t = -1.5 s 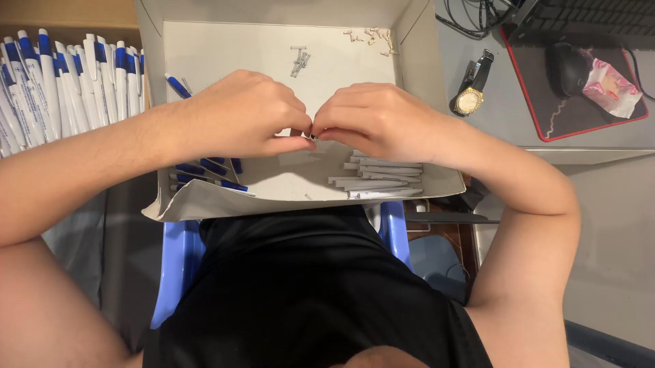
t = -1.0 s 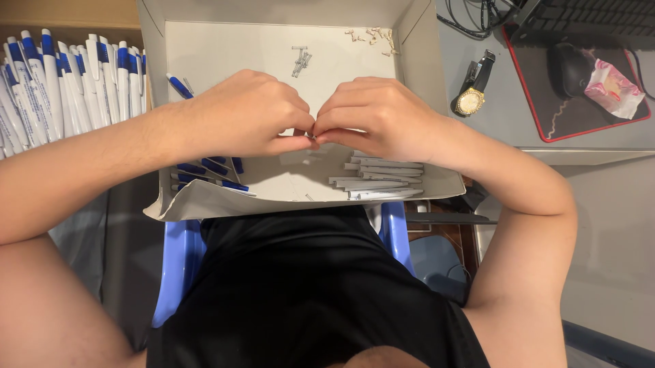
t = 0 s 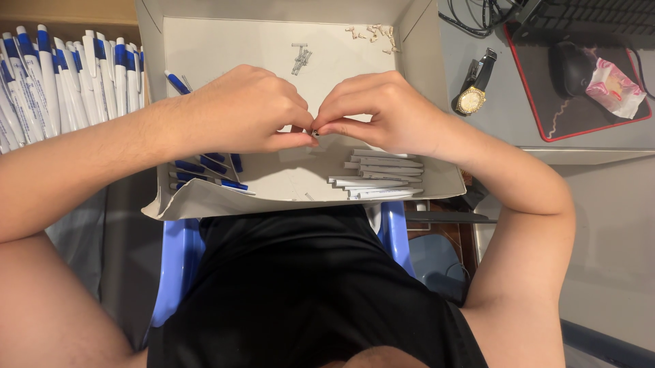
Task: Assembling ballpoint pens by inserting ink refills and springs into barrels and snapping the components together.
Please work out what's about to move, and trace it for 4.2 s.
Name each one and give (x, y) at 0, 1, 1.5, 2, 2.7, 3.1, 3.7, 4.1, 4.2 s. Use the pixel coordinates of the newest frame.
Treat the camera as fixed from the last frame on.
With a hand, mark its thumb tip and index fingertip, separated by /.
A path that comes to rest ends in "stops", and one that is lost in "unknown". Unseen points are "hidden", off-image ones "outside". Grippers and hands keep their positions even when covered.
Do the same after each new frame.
white pen barrel: (312, 141) (312, 144) (311, 141) (310, 141) (316, 143) (339, 103) (335, 109) (338, 116) (353, 122)
blue pen top with white clip: (236, 162) (236, 162) (236, 162) (237, 163) (254, 153) (284, 85) (299, 104) (302, 110) (304, 113)
left hand: (312, 142)/(294, 136) (314, 146)/(297, 137) (260, 137)/(255, 134) (227, 144)/(231, 158) (242, 150)/(246, 148) (269, 85)/(279, 74) (291, 114)/(294, 90) (296, 119)/(296, 101) (300, 122)/(297, 106)
right hand: (320, 131)/(316, 130) (319, 136)/(315, 133) (319, 132)/(310, 122) (320, 136)/(306, 127) (326, 141)/(317, 140) (347, 107)/(322, 101) (338, 113)/(321, 99) (332, 123)/(317, 104) (329, 132)/(319, 109)

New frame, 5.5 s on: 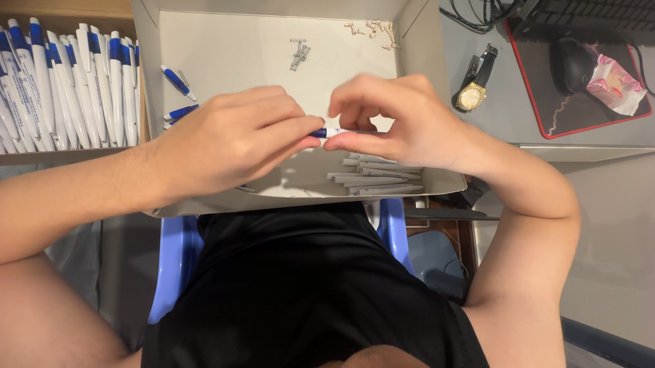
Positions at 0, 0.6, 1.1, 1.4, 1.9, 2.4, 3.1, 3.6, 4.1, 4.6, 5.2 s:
white pen barrel: (358, 133) (359, 138) (363, 137) (365, 133) (366, 136) (338, 106) (343, 123) (345, 130) (345, 111) (345, 114) (341, 119)
blue pen top with white clip: (317, 133) (317, 140) (317, 134) (318, 132) (317, 136) (258, 111) (272, 127) (280, 135) (278, 119) stops
left hand: (315, 139)/(316, 124) (317, 143)/(317, 140) (315, 142)/(319, 128) (318, 142)/(322, 127) (320, 139)/(322, 132) (281, 111)/(282, 102) (278, 153)/(295, 110) (271, 145)/(282, 126) (265, 127)/(277, 110) (270, 129)/(281, 112) (269, 133)/(282, 117)
right hand: (329, 148)/(335, 118) (325, 146)/(342, 124) (336, 145)/(333, 119) (337, 142)/(330, 112) (329, 145)/(345, 107) (373, 137)/(364, 106) (384, 121)/(377, 135) (391, 124)/(399, 149) (382, 121)/(381, 118) (379, 117)/(379, 124) (379, 116)/(383, 139)

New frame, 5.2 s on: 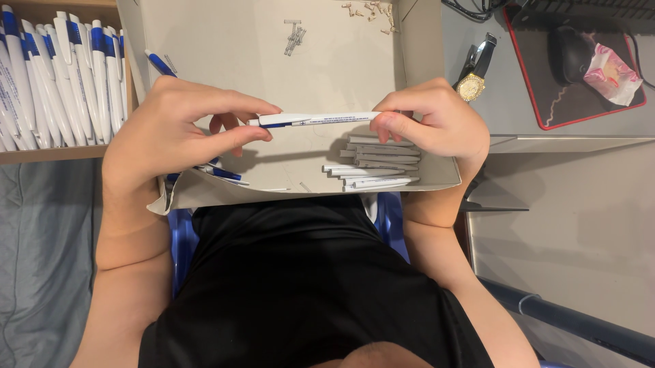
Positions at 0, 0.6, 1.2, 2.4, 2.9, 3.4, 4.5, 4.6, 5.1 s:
left hand: (264, 133)/(277, 117) (266, 129)/(275, 120) (262, 112)/(263, 140) (273, 127)/(276, 119) (273, 132)/(277, 119) (267, 130)/(277, 105) stops
right hand: (377, 114)/(381, 137) (381, 113)/(386, 141) (369, 129)/(380, 125) (384, 90)/(388, 102) (399, 50)/(401, 71) (375, 111)/(382, 119) (380, 94)/(389, 98) (383, 85)/(391, 95) (398, 46)/(404, 72)

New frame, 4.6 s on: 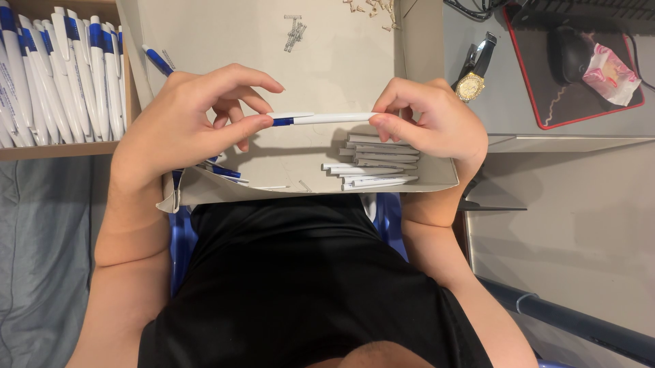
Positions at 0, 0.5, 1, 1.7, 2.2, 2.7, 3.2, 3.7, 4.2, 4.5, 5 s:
left hand: (268, 120)/(277, 96) (270, 125)/(278, 100) (271, 130)/(277, 96) (272, 120)/(281, 101) (273, 125)/(279, 105) (275, 129)/(280, 107) (275, 134)/(281, 111) (274, 128)/(285, 118) (275, 129)/(286, 123) (275, 131)/(284, 123) (278, 134)/(287, 124)
right hand: (384, 84)/(392, 94) (399, 44)/(405, 71) (371, 115)/(376, 124) (368, 123)/(379, 114) (368, 123)/(377, 117) (370, 120)/(375, 125) (374, 118)/(376, 134) (369, 127)/(374, 128) (366, 129)/(370, 139) (366, 129)/(369, 142) (370, 126)/(379, 150)

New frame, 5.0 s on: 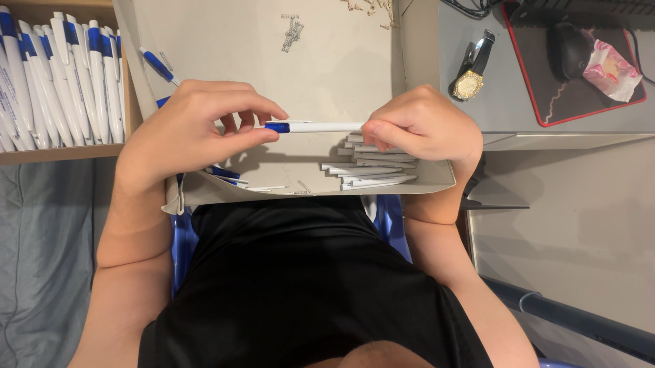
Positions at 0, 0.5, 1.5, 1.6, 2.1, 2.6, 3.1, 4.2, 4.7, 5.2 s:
white pen barrel: (336, 127) (337, 126) (340, 117) (339, 119) (337, 122) (337, 117) (330, 129) (300, 169) (241, 105) (85, 100)
blue pen top with white clip: (275, 128) (277, 128) (277, 123) (276, 124) (273, 123) (265, 120) (267, 136) (243, 144) (173, 82) (62, 35)
left hand: (275, 134)/(285, 124) (276, 137)/(284, 121) (272, 134)/(282, 123) (270, 135)/(279, 131) (271, 131)/(279, 122) (264, 128)/(265, 122) (269, 148)/(270, 139) (237, 154)/(239, 143) (180, 91)/(175, 79) unknown
right hand: (367, 125)/(377, 149) (369, 121)/(367, 144) (374, 121)/(359, 116) (372, 121)/(365, 124) (372, 125)/(389, 143) (376, 135)/(367, 114) (370, 127)/(379, 140) (376, 133)/(371, 127) (375, 125)/(370, 122) (368, 131)/(365, 130)

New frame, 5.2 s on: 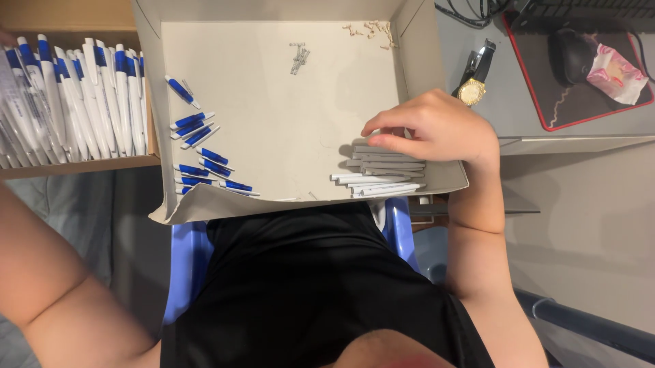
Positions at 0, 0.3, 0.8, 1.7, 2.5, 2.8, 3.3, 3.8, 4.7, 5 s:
white pen barrel: (111, 116) (56, 115) (77, 107) hidden hidden hidden hidden hidden hidden hidden
blue pen top with white clip: (92, 59) (55, 43) (66, 44) hidden hidden hidden hidden hidden hidden hidden
thin white ink refill: (275, 200) (275, 200) (275, 200) (275, 200) (275, 200) (275, 200) (279, 200) (301, 183) (352, 142) (367, 138)
right hand: (373, 138)/(370, 138) (372, 139)/(367, 135) (372, 140)/(366, 137) (370, 144)/(365, 139) (369, 145)/(368, 143) (369, 145)/(369, 143) (369, 146)/(368, 142) (369, 146)/(367, 143) (371, 151)/(361, 137) (369, 146)/(370, 146)

